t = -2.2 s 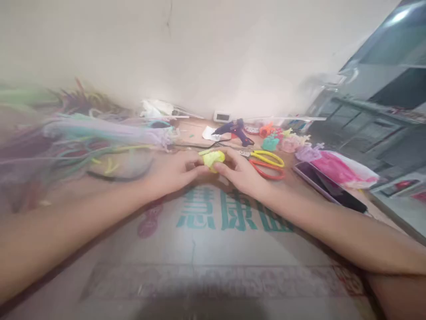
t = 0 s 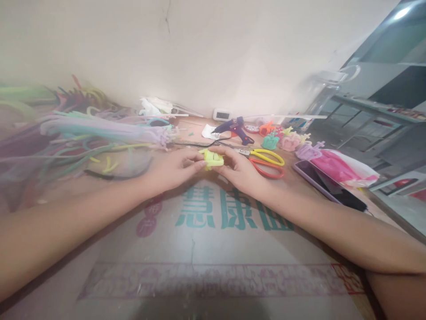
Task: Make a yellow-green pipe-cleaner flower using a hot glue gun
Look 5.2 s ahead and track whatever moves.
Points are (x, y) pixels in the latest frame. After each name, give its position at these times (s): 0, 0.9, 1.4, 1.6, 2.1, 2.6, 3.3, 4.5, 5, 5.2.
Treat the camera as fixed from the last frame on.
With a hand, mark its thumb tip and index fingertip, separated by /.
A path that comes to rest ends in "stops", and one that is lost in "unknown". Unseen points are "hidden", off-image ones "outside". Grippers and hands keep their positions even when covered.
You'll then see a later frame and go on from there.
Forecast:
yellow-green pipe-cleaner flower: (212, 159) (209, 158) (210, 157) (209, 157) (209, 157) (208, 158) (208, 158) (203, 166) stops
short yellow-green pipe-cleaner piece: hidden hidden hidden hidden hidden hidden hidden (239, 167) (227, 153) (225, 159)
left hand: (207, 163)/(205, 167) (207, 167)/(202, 168) (209, 169)/(202, 167) (208, 168)/(200, 170) (207, 166)/(204, 170) (201, 167)/(203, 167) (204, 166)/(204, 167) (207, 169)/(206, 153) stops
right hand: (212, 166)/(207, 151) (215, 162)/(216, 154) (212, 167)/(211, 154) (211, 167)/(212, 155) (212, 167)/(212, 154) (211, 169)/(211, 156) (213, 167)/(210, 155) (236, 166)/(242, 166) (226, 156)/(222, 149) (223, 155)/(218, 152)

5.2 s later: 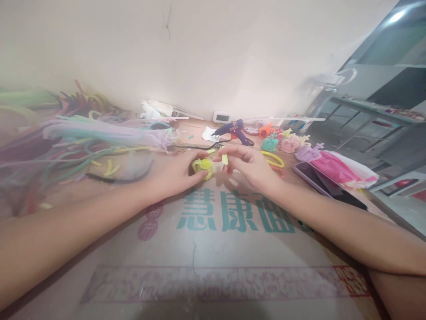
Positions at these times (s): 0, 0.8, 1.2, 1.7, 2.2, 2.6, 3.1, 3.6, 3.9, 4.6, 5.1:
yellow-green pipe-cleaner flower: (204, 167) (204, 168) (204, 168) (204, 168) (205, 167) (205, 166) (207, 165) (206, 168) (204, 164) (206, 165) (200, 158)
short yellow-green pipe-cleaner piece: (225, 161) (222, 164) (222, 165) (226, 169) (221, 162) stops
left hand: (208, 171)/(208, 156) (205, 175)/(210, 159) (207, 173)/(210, 158) (202, 174)/(210, 158) (205, 174)/(208, 157) (209, 172)/(210, 157) (208, 176)/(207, 176) (207, 172)/(210, 159) (204, 161)/(205, 155) (208, 168)/(210, 155) (208, 162)/(207, 155)
right hand: (223, 158)/(218, 155) (215, 163)/(219, 171) (215, 166)/(215, 169) (220, 162)/(217, 161) (217, 164)/(219, 171) (216, 165)/(214, 169) (215, 171)/(216, 174) (218, 165)/(219, 167) (218, 166)/(218, 167) (214, 169)/(215, 168) (216, 169)/(216, 170)

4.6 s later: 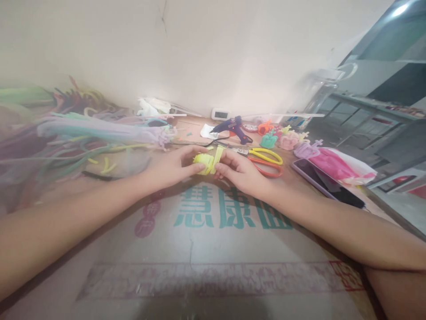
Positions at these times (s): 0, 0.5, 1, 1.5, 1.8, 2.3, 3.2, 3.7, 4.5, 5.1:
yellow-green pipe-cleaner flower: (204, 163) (198, 155) (202, 162) (203, 164) (203, 164) (201, 166) (203, 161) (202, 161) (200, 158) (198, 155)
short yellow-green pipe-cleaner piece: (217, 160) (216, 160) (215, 161) (213, 163) (213, 163) (206, 166) (203, 166) (206, 167) (212, 163) (211, 164)
left hand: (205, 165)/(208, 152) (206, 159)/(205, 152) (207, 170)/(208, 154) (207, 171)/(209, 151) (209, 176)/(211, 152) (210, 178)/(210, 156) (208, 172)/(207, 152) (207, 170)/(206, 152) unknown
right hand: (212, 166)/(212, 166) (214, 167)/(214, 167) (216, 167)/(213, 168) (215, 169)/(212, 169) (213, 169)/(211, 169) (210, 173)/(212, 174) (209, 172)/(214, 178) (211, 168)/(215, 173) (218, 165)/(222, 175) (223, 156)/(232, 167)

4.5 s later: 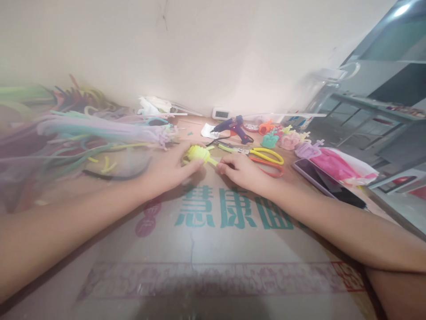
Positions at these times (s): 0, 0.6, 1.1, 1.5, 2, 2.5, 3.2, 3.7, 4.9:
dark blue hot glue gun: (232, 125) (232, 125) (232, 125) (230, 127) (231, 124) (232, 112) (224, 106) (253, 138) (244, 158)
right hand: (218, 165)/(222, 175) (224, 156)/(233, 166) unknown

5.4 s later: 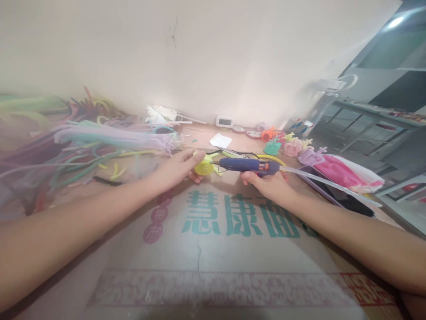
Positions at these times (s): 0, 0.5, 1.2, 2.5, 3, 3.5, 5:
right hand: (241, 172)/(249, 184) (238, 172)/(252, 185) (237, 171)/(242, 178) (236, 172)/(238, 173) (236, 169)/(241, 170) (235, 173)/(236, 175) (234, 173)/(240, 173)

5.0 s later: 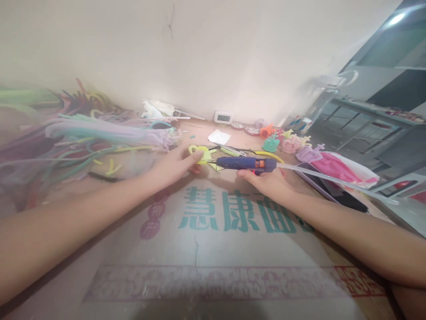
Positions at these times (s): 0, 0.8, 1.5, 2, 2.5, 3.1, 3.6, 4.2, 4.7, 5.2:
dark blue hot glue gun: (246, 164) (246, 162) (246, 165) (246, 163) (246, 164) (246, 166) (247, 165) (246, 164) (246, 163) (250, 157)
right hand: (232, 170)/(238, 170) (234, 168)/(237, 169) (232, 170)/(238, 170) (233, 169)/(237, 170) (233, 170)/(237, 171) (232, 172)/(234, 167) (232, 171)/(237, 166) (232, 170)/(238, 169) (232, 169)/(238, 169) (239, 162)/(241, 167)

